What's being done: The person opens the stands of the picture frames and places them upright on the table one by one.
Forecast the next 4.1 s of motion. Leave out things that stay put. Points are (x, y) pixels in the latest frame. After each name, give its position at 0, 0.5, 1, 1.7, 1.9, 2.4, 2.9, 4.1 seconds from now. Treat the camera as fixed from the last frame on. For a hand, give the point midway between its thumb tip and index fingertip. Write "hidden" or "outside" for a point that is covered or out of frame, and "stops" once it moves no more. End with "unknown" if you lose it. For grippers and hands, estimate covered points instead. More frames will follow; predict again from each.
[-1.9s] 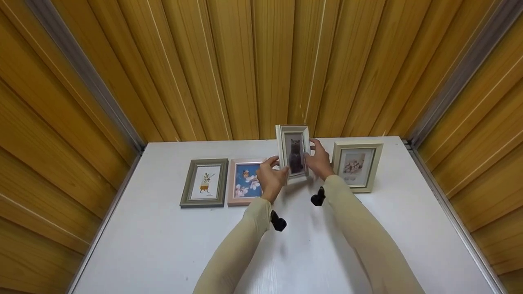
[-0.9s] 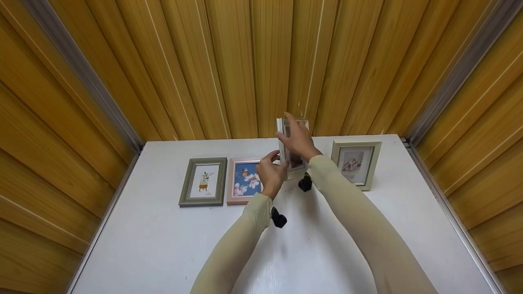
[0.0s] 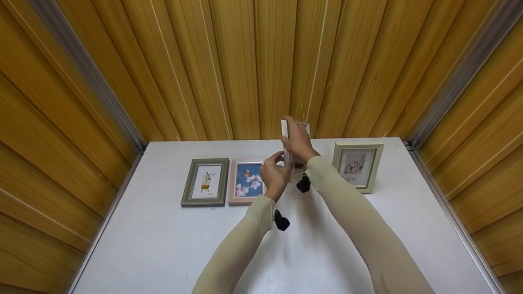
left hand: (292, 159) (296, 160) (296, 161) (304, 169) (305, 169) (303, 170) (292, 169) (292, 156)
right hand: (287, 129) (292, 130) (295, 130) (301, 131) stops

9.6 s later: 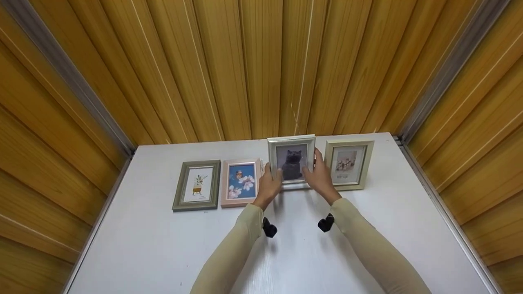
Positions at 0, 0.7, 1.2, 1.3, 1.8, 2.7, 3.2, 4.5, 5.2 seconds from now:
left hand: (278, 168) (280, 171) (281, 171) (280, 170) (272, 165) (243, 166) (226, 170) (232, 172) (236, 178)
right hand: (314, 159) (315, 162) (316, 162) (316, 161) (319, 152) (291, 147) (269, 158) (252, 176) (253, 180)

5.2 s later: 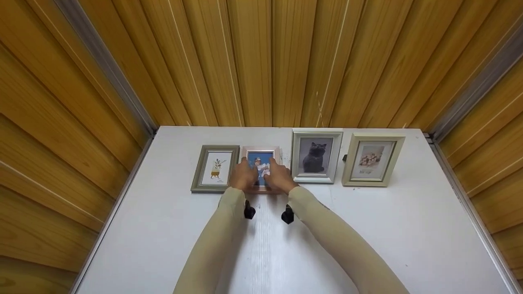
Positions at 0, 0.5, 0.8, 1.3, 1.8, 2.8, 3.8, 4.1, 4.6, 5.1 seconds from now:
pink picture frame with blue blossom photo: (261, 170) (260, 170) (261, 169) (260, 166) (258, 159) (256, 156) stops
left hand: (255, 165) (255, 164) (256, 161) (254, 161) (248, 157) (240, 159) (242, 162) (242, 162) (242, 164) (248, 165)
right hand: (272, 168) (272, 170) (271, 170) (270, 169) (273, 162) (277, 155) (281, 152) (279, 150) stops

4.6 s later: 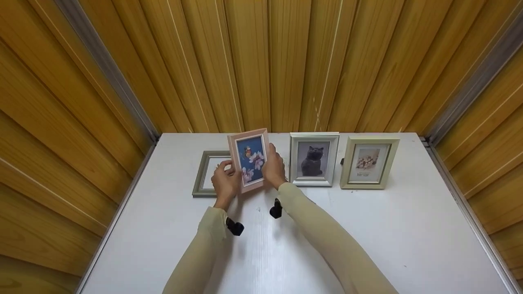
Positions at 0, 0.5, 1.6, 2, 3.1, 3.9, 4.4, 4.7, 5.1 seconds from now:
pink picture frame with blue blossom photo: (251, 160) (254, 161) (258, 152) (262, 151) (264, 153) (264, 153) stops
left hand: (242, 168) (248, 169) (253, 158) (257, 156) (264, 159) (265, 168) (261, 168) (254, 167) (250, 167)
right hand: (274, 154) (275, 155) (259, 125) (252, 127) (257, 130) (260, 130) (261, 130) (262, 132) (262, 135)

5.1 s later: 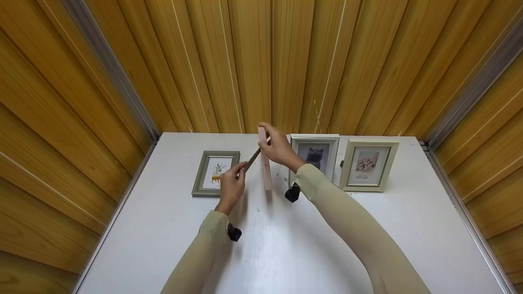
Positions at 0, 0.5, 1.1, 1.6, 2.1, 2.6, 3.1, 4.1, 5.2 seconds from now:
pink picture frame with blue blossom photo: (265, 158) (264, 157) (263, 155) (262, 157) (261, 157) (255, 153) (253, 149) (253, 151) (257, 154)
left hand: (250, 168) (252, 162) (266, 161) (270, 169) (269, 171) (262, 168) (246, 165) (238, 160) (242, 155)
right hand: (263, 135) (263, 134) (263, 132) (260, 134) (259, 135) (264, 132) (275, 143) (275, 148) (280, 152)

